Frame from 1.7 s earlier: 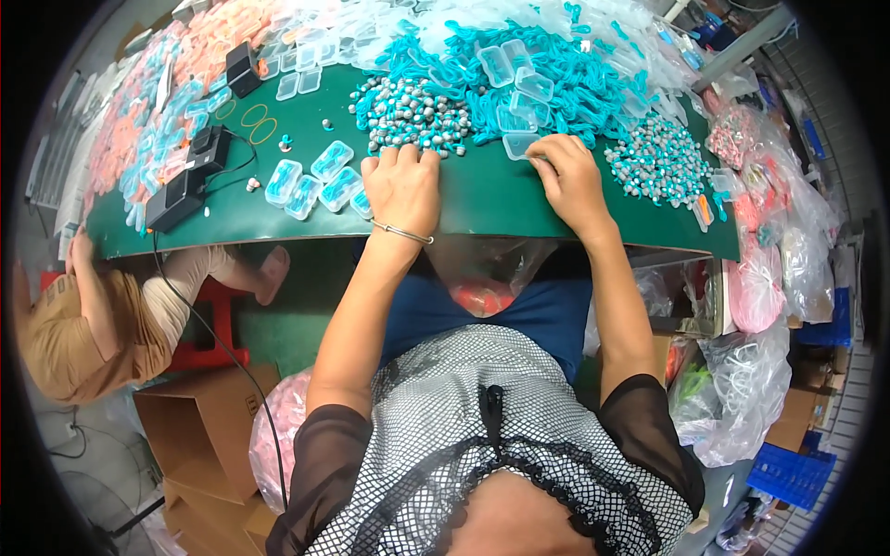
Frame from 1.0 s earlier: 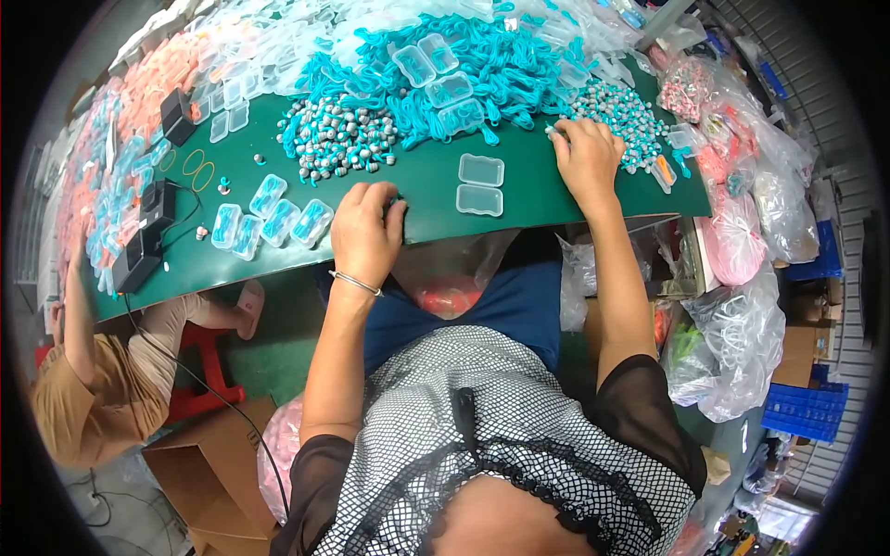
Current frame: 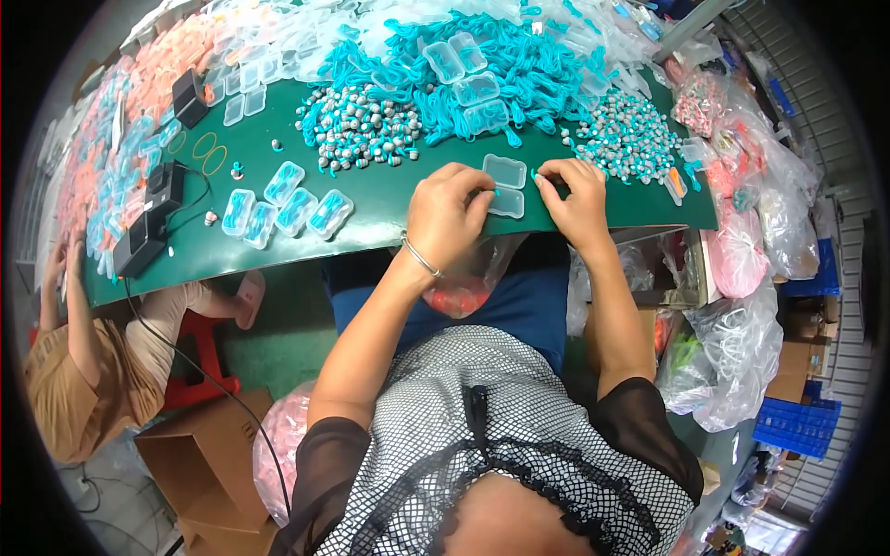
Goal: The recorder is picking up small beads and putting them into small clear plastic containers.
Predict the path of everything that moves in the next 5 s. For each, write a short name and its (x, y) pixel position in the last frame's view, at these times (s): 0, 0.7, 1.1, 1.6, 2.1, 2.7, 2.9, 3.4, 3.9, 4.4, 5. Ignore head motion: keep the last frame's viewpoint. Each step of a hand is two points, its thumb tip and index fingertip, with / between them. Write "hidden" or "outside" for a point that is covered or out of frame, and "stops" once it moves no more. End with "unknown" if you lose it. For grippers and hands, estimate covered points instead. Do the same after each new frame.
clear hinged plastic container: (505, 186) (501, 185) (504, 192) (499, 190) (498, 189) (501, 207) (503, 205) (387, 205) (364, 205) (352, 211) (352, 211)
clear hinged plastic container: (455, 57) (455, 57) (455, 57) (455, 57) (455, 57) (455, 57) (455, 57) (455, 57) (462, 68) (487, 189) (490, 183)
bundled teal cord: (512, 136) (512, 136) (514, 137) (508, 194) (495, 199) (500, 207) hidden hidden hidden hidden hidden
small gray and teal bead: (535, 175) (502, 207) (508, 210) (508, 210) hidden hidden hidden hidden hidden hidden hidden
left hand: (485, 194)/(486, 186) (490, 211)/(489, 188) (493, 221)/(492, 185) (492, 222)/(488, 187) (491, 221)/(486, 185) (495, 223)/(491, 182) (497, 215)/(491, 193) (390, 229)/(379, 209) (374, 225)/(357, 210) (412, 166)/(406, 154) (421, 146)/(417, 144)
right hand: (537, 182)/(542, 178) (514, 213)/(513, 208) (512, 145)/(521, 140) (532, 194)/(531, 182) (518, 206)/(516, 193) (512, 209)/(515, 190) (509, 215)/(508, 194) (450, 181)/(439, 157) (466, 98)/(471, 90) (508, 215)/(511, 205) (586, 162)/(587, 156)

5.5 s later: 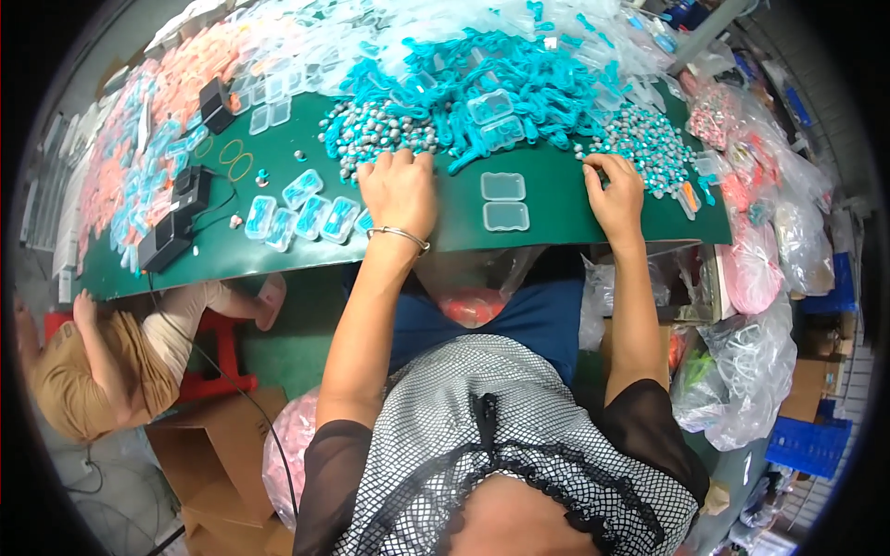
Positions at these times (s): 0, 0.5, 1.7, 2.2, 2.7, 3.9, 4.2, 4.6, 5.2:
clear hinged plastic container: (505, 202) (505, 202) (505, 202) (505, 202) (505, 202) (492, 205) (480, 206) stops
bundled teal cord: (463, 160) (463, 160) (463, 160) (463, 160) (463, 160) (460, 162) (455, 163) (461, 163) (479, 218)
small gray and teal bead: hidden (574, 153) (530, 193) (502, 204) (505, 205) (490, 226) (490, 226) (490, 226) hidden
small gray and teal bead: hidden (453, 187) hidden (510, 214) (512, 216) (479, 224) (479, 224) (479, 224) hidden
left hand: (426, 177)/(422, 166) (447, 188)/(439, 188) (496, 213)/(488, 199) (502, 202)/(503, 193) (503, 205)/(507, 197) (486, 237)/(484, 205) (478, 240)/(474, 208) stops
right hand: (586, 167)/(587, 163) (576, 158)/(580, 151) (537, 195)/(538, 189) (514, 210)/(513, 204) (519, 211)/(518, 202) (486, 163)/(481, 155) (478, 166)/(473, 156) (482, 164)/(477, 156) (503, 217)/(501, 212)

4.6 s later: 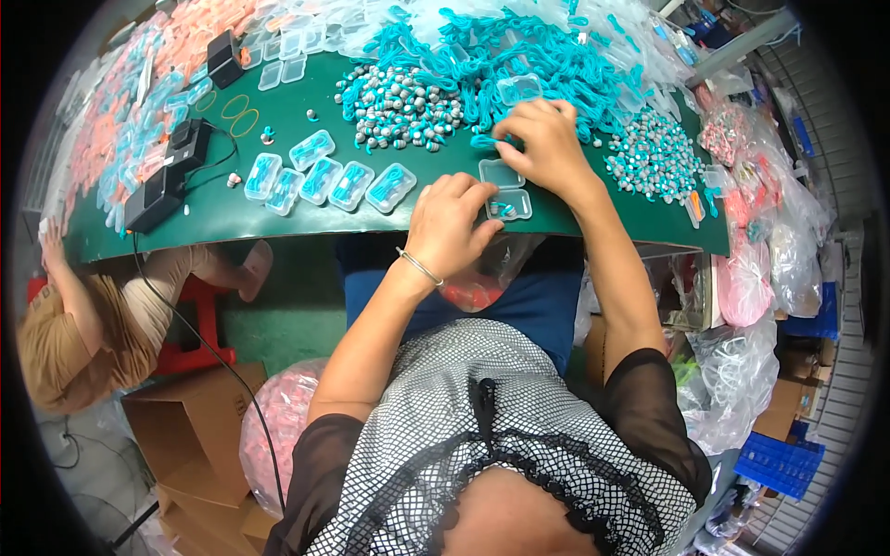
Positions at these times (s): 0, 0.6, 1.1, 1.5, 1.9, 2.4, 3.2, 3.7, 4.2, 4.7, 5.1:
clear hinged plastic container: (506, 189) (498, 189) (499, 185) (504, 190) (506, 198) (324, 156) (295, 165) stops
clear hinged plastic container: (520, 93) (520, 93) (520, 93) (520, 93) (520, 93) (520, 93) (538, 118) (535, 182) stops
bundled teal cord: (484, 142) (498, 200) (504, 195) (504, 199) (506, 198) hidden hidden hidden hidden hidden hidden
small gray and teal bead: hidden hidden hidden hidden hidden hidden hidden hidden (482, 182) (529, 200) (523, 205)
small gray and teal bead: hidden hidden hidden hidden hidden hidden hidden hidden (593, 146) (536, 204) (538, 207)
left hand: (494, 224)/(493, 191) (493, 225)/(487, 192) (493, 221)/(489, 186) (494, 224)/(490, 169) (497, 210)/(489, 192) (333, 175)/(314, 160) (419, 169)/(413, 152) (435, 157)/(434, 149) (477, 184)/(475, 173) (524, 203)/(523, 193) (527, 218)/(525, 180)
right hand: (503, 147)/(500, 138) (522, 202)/(520, 197) (519, 183)/(514, 165) (514, 179)/(520, 162) (509, 211)/(510, 187) (502, 191)/(495, 176) (539, 130)/(543, 107) (567, 191)/(573, 180) (591, 152)/(593, 144) (542, 202)/(544, 197) (548, 126)/(558, 116)

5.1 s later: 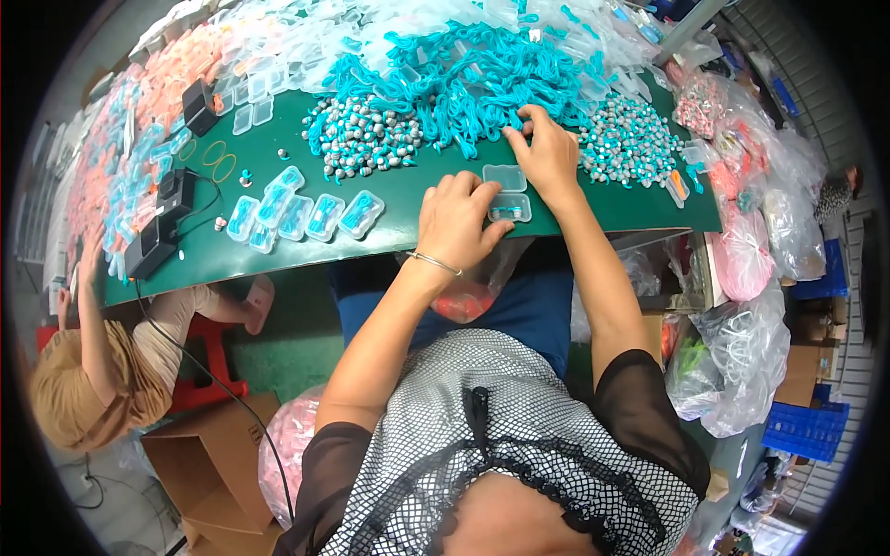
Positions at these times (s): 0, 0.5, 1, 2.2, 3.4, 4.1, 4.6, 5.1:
clear hinged plastic container: (508, 193) (499, 196) (496, 196) (498, 194) (513, 205) (348, 196) (368, 206) hidden
clear hinged plastic container: hidden hidden hidden hidden hidden hidden (377, 55) (410, 73)
bundled teal cord: (519, 124) (503, 198) (497, 208) (499, 207) hidden hidden hidden hidden
left hand: (502, 225)/(495, 188) (497, 229)/(486, 189) (496, 229)/(485, 192) (495, 230)/(484, 195) (506, 224)/(496, 201) (351, 218)/(337, 199) (367, 210)/(353, 197) (389, 183)/(382, 169)
right hand: (514, 131)/(522, 119) (522, 201)/(518, 190) (520, 212)/(514, 198) (504, 185)/(504, 163) (520, 213)/(515, 194) (484, 206)/(479, 176) (400, 56)/(374, 35) (419, 62)/(411, 58)

